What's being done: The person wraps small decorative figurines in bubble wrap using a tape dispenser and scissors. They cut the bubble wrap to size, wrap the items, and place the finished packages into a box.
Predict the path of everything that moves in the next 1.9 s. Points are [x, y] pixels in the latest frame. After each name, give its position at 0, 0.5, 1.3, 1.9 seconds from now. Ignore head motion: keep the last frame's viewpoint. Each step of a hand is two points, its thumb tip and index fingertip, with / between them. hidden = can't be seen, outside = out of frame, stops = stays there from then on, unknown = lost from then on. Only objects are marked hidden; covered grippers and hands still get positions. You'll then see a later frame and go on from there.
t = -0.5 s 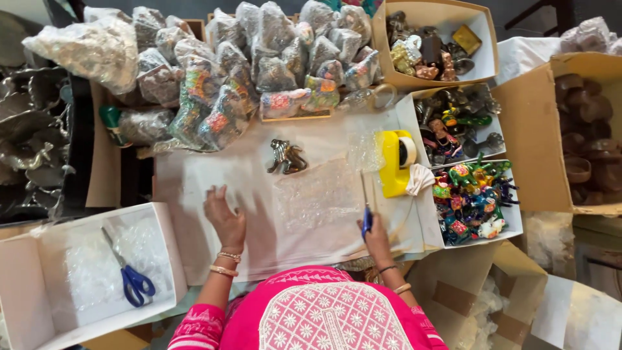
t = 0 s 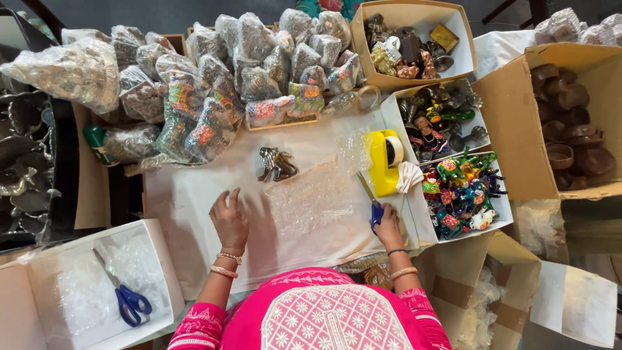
left hand: [237, 212]/[239, 192] [236, 201]/[234, 195] [201, 206]/[197, 193] [289, 221]/[291, 197]
right hand: [372, 221]/[383, 204] [372, 216]/[373, 206] [295, 167]/[297, 154] [273, 171]/[278, 155]

